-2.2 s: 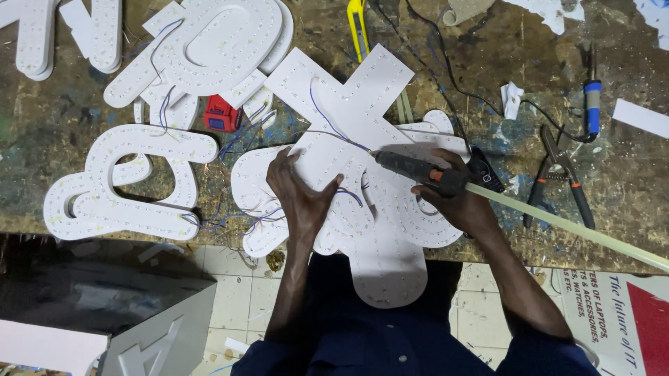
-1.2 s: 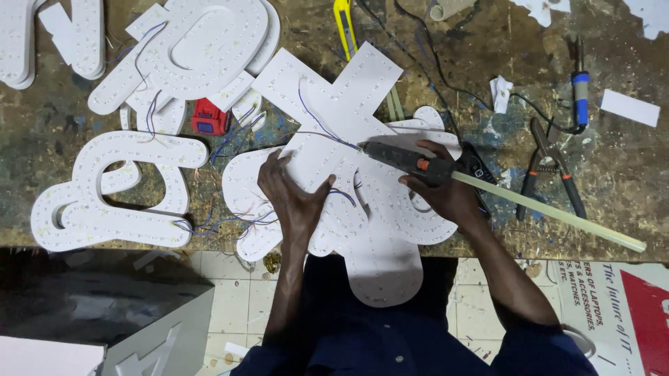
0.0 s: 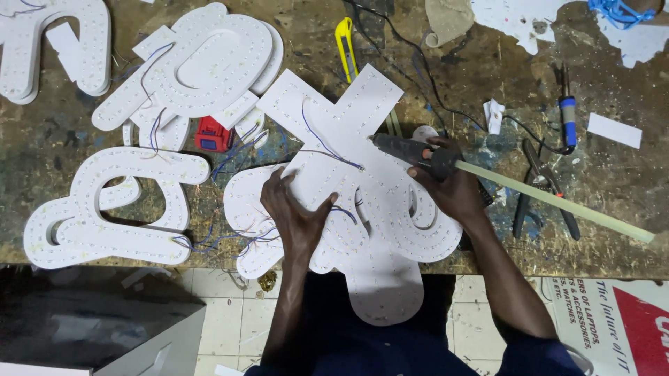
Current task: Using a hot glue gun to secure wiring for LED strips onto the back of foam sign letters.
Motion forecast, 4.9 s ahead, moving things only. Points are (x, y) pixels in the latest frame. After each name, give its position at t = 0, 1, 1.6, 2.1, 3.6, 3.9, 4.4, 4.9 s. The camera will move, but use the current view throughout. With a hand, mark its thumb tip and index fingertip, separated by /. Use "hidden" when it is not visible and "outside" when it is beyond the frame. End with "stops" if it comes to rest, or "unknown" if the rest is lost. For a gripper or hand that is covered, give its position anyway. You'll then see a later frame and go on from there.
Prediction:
black hot glue gun: (418, 154) (415, 145) (412, 140) (459, 120) (448, 116) (447, 126) (437, 119) (409, 130)
right hand: (406, 170)/(429, 139) (403, 155)/(421, 140) (401, 158)/(424, 141) (446, 134)/(462, 123) (444, 135)/(450, 148) (439, 142)/(447, 139) (428, 134)/(428, 140) (404, 146)/(412, 134)

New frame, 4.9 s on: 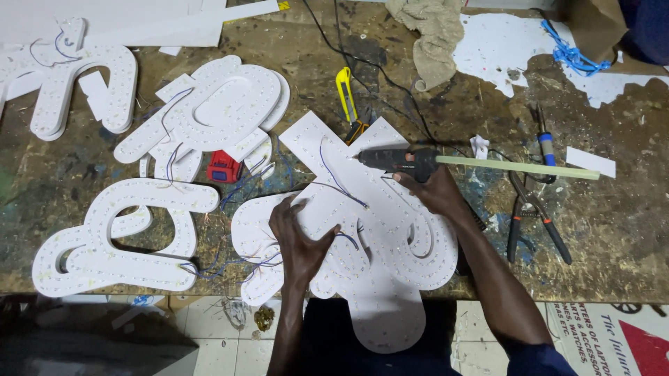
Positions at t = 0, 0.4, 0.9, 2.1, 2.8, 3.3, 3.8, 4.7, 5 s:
black hot glue gun: (400, 161) (402, 162) (393, 164) (429, 138) (431, 149) (376, 133) (368, 127) (370, 131) (376, 141)
right hand: (397, 175)/(404, 165) (400, 179)/(406, 173) (395, 191)/(408, 175) (419, 150)/(426, 142) (424, 160)/(429, 151) (368, 151)/(374, 148) (364, 142)/(379, 140) (365, 154)/(382, 143) (369, 165)/(378, 148)

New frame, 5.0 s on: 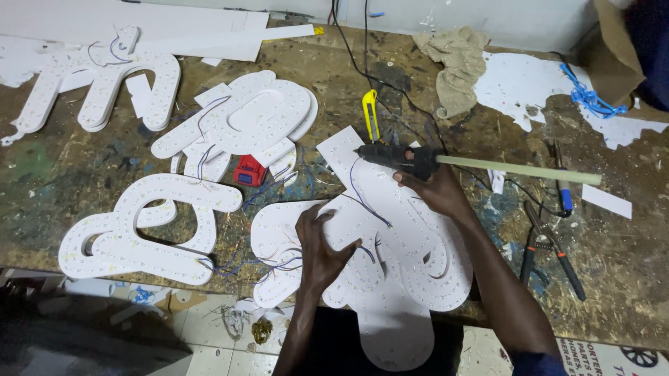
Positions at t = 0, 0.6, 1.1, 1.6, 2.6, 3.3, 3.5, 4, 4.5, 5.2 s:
black hot glue gun: (401, 158) (389, 165) (383, 168) (383, 167) (418, 194) (406, 201) (402, 200) (397, 200) (400, 195) (415, 193)
right hand: (393, 180)/(403, 164) (388, 181)/(395, 160) (380, 185)/(394, 162) (376, 184)/(393, 166) (419, 211)/(422, 201) (403, 221)/(418, 201) (399, 220)/(417, 201) (391, 218)/(411, 196) (403, 222)/(422, 205) (404, 210)/(426, 190)

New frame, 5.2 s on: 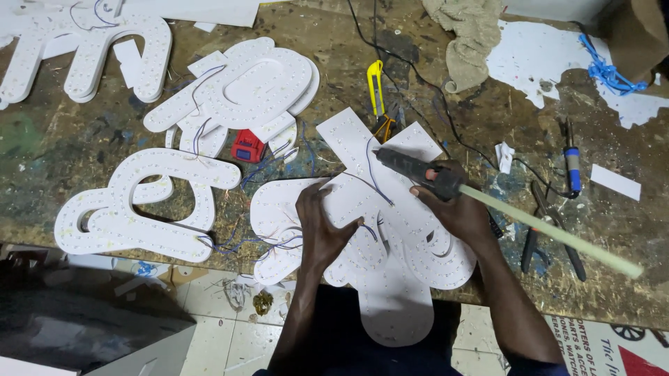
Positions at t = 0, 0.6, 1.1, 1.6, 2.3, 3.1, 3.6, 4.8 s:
black hot glue gun: (422, 171) (455, 185) (392, 202) (391, 208) (394, 204) (453, 203) (409, 217) (403, 220)
white foam letter X with wires: (375, 172) (374, 180) (385, 169) (387, 166) (386, 167) (380, 155) (382, 140) (383, 141)
left hand: (361, 219)/(332, 188) (305, 203)/(314, 191) (317, 202)/(320, 188) (320, 203)/(321, 186) (323, 198)/(322, 177) (316, 192)/(316, 174) stops
right hand: (410, 190)/(434, 168) (434, 209)/(443, 189) (390, 223)/(402, 195) (390, 230)/(402, 203) (391, 222)/(405, 195) (433, 226)/(433, 212) (403, 238)/(404, 210) (395, 236)/(402, 203)

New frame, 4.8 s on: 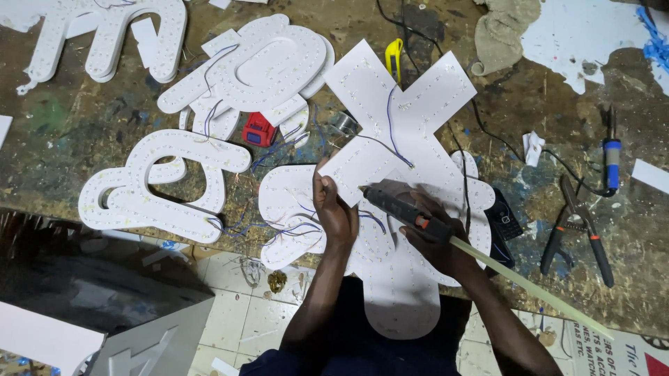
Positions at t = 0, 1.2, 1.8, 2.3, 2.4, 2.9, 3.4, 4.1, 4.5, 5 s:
black hot glue gun: (411, 214) (406, 217) (461, 196) (443, 187) (443, 187) (444, 190) (467, 201) (459, 192) (451, 189) (453, 185)
right hand: (402, 231)/(411, 197) (405, 227)/(417, 193) (439, 214)/(451, 211) (424, 198)/(450, 166) (425, 198)/(450, 166) (428, 206)/(446, 180) (442, 228)/(452, 208) (439, 208)/(455, 203) (437, 206)/(450, 203) (439, 205)/(450, 207)

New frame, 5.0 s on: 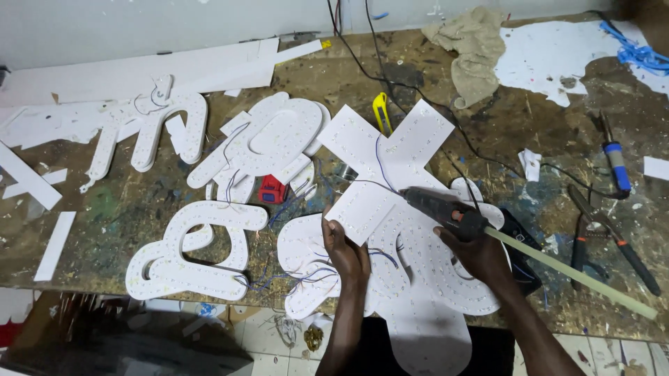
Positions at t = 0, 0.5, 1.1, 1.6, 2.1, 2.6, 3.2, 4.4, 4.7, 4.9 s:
black hot glue gun: (447, 211) (465, 212) (482, 241) (471, 238) (470, 237) (463, 238) (469, 234) (479, 218) stops
white foam letter X with wires: (385, 171) (382, 169) (367, 166) (364, 169) stops
left hand: (330, 222)/(326, 205) (325, 222)/(323, 205) (313, 220)/(306, 207) (312, 224)/(307, 209) (312, 223)/(310, 208) (312, 224)/(309, 211) (312, 223)/(314, 212) (311, 225)/(307, 207) stops
right hand: (437, 232)/(451, 232) (450, 232)/(470, 220) (456, 263)/(473, 247) (458, 255)/(469, 236) (457, 262)/(473, 226) (449, 261)/(463, 230) (461, 255)/(467, 223) (464, 232)/(470, 250) (459, 238)/(470, 238) (459, 242)/(469, 244)

